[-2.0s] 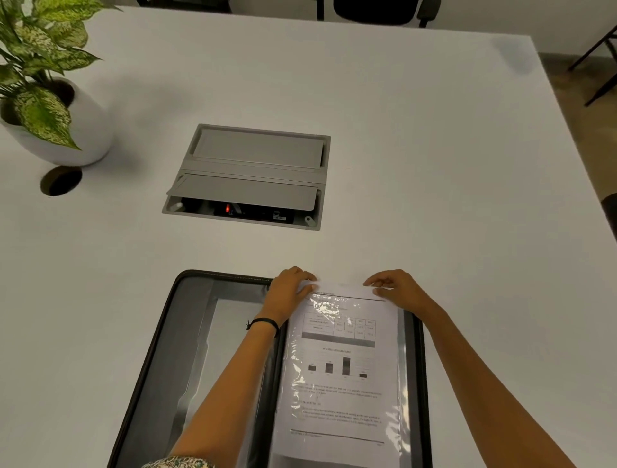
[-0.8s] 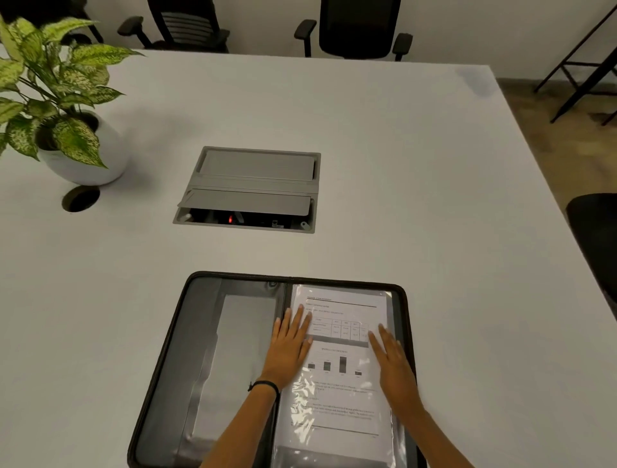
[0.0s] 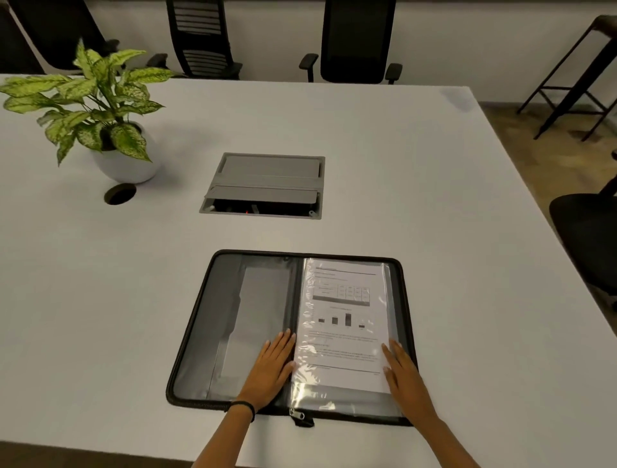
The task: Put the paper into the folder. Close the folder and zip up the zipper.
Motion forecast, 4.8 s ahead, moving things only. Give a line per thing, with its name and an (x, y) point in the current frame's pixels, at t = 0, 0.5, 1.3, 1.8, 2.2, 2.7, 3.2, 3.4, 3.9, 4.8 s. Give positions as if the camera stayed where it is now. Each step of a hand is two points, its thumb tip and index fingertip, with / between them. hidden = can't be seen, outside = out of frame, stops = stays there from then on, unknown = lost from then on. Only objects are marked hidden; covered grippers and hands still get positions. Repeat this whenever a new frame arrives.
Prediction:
blue zippered document folder: (296, 332) (296, 332) (297, 330) (309, 336) (340, 333) (361, 327) stops
left hand: (295, 359)/(290, 330) (234, 360)/(216, 336) (171, 334)/(170, 324) (207, 304)/(225, 304) (288, 312)/(299, 300) (299, 352)/(304, 348) (299, 426)/(296, 417) (296, 431)/(292, 427) (299, 436)/(296, 427) (293, 427)/(292, 425)
right hand: (385, 367)/(387, 342) (387, 380)/(389, 354) (383, 360)/(372, 345) (313, 319)/(297, 313) (351, 315)/(324, 312) (408, 325)/(394, 327) (421, 368)/(419, 357) (426, 380)/(421, 368) (319, 412)/(311, 413) (305, 414)/(312, 421)

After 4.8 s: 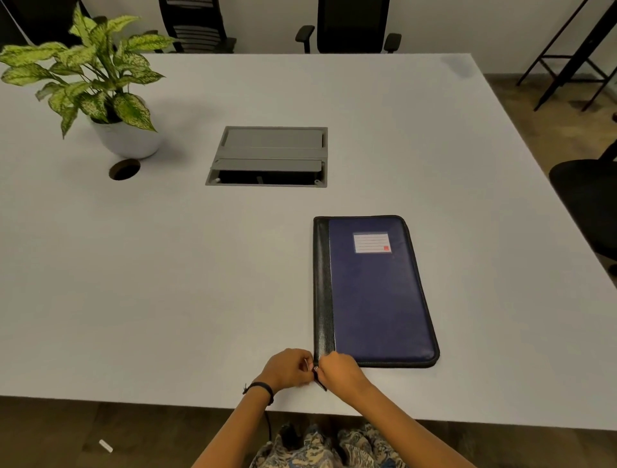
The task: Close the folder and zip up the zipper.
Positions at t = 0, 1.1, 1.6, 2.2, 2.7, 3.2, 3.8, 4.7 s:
left hand: (311, 374)/(310, 372) (322, 370)/(311, 374) (320, 367)/(312, 370) (318, 369)/(309, 370) (322, 370)/(313, 372) (321, 371)/(313, 373) (319, 370)/(310, 371) (363, 338)/(363, 325)
right hand: (321, 363)/(329, 370) (349, 391)/(353, 391) (346, 423)/(351, 404) (351, 369)/(357, 385) (352, 369)/(355, 383) (347, 372)/(346, 379) (366, 372)/(371, 388) (435, 363)/(433, 364)

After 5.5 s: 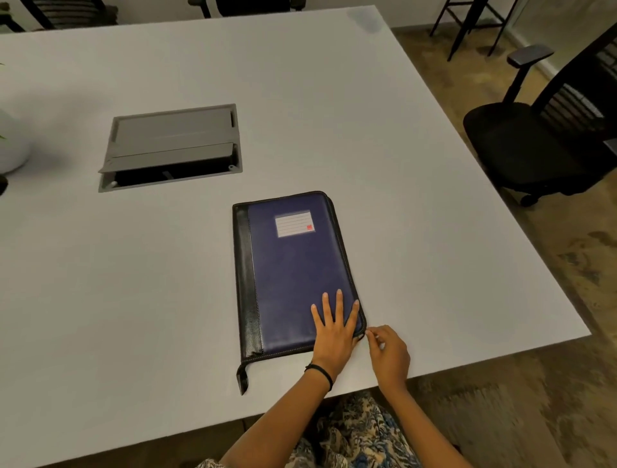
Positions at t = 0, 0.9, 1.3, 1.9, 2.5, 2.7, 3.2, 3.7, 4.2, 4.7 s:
blue zippered document folder: (296, 275) (296, 271) (294, 270) (288, 266) (284, 268) stops
left hand: (357, 333)/(350, 299) (356, 326)/(351, 320) (354, 334)/(356, 326) (343, 334)/(345, 325) (346, 337)/(338, 333) (349, 332)/(337, 329) (343, 325)/(343, 327) (343, 334)/(340, 335) (326, 257)/(321, 258) (294, 218)/(286, 193)
right hand: (370, 331)/(367, 333) (373, 309)/(371, 311) (372, 310)/(371, 310) (362, 310)/(363, 307) (349, 271)/(347, 273) (349, 276)/(347, 276) (347, 284)/(345, 283) (345, 265)/(344, 265) (337, 226)/(338, 231) (337, 237)/(338, 238)

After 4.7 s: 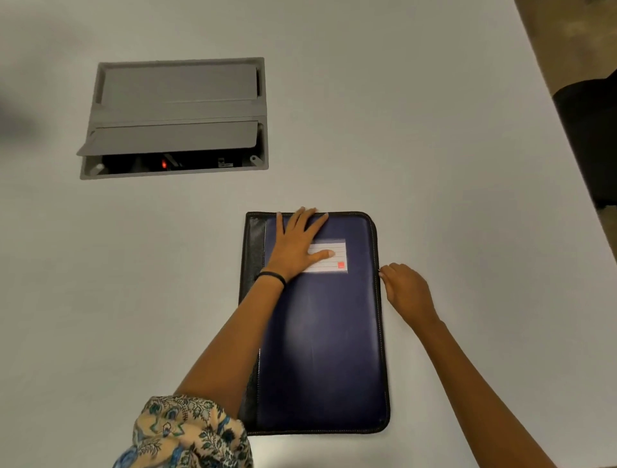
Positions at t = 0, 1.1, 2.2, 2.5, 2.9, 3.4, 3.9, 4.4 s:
left hand: (333, 250)/(325, 212) (368, 216)/(361, 215) (359, 208)/(353, 210) (352, 208)/(347, 214) (298, 204)/(292, 211) (243, 210)/(239, 221) (250, 274)/(234, 268) (242, 344)/(229, 352)
right hand: (385, 280)/(386, 282) (369, 212)/(369, 219) (371, 222)/(372, 217) (369, 220)/(367, 221) (365, 216)/(365, 214) (365, 219)/(365, 217) (381, 315)/(379, 302) (374, 334)/(372, 321)

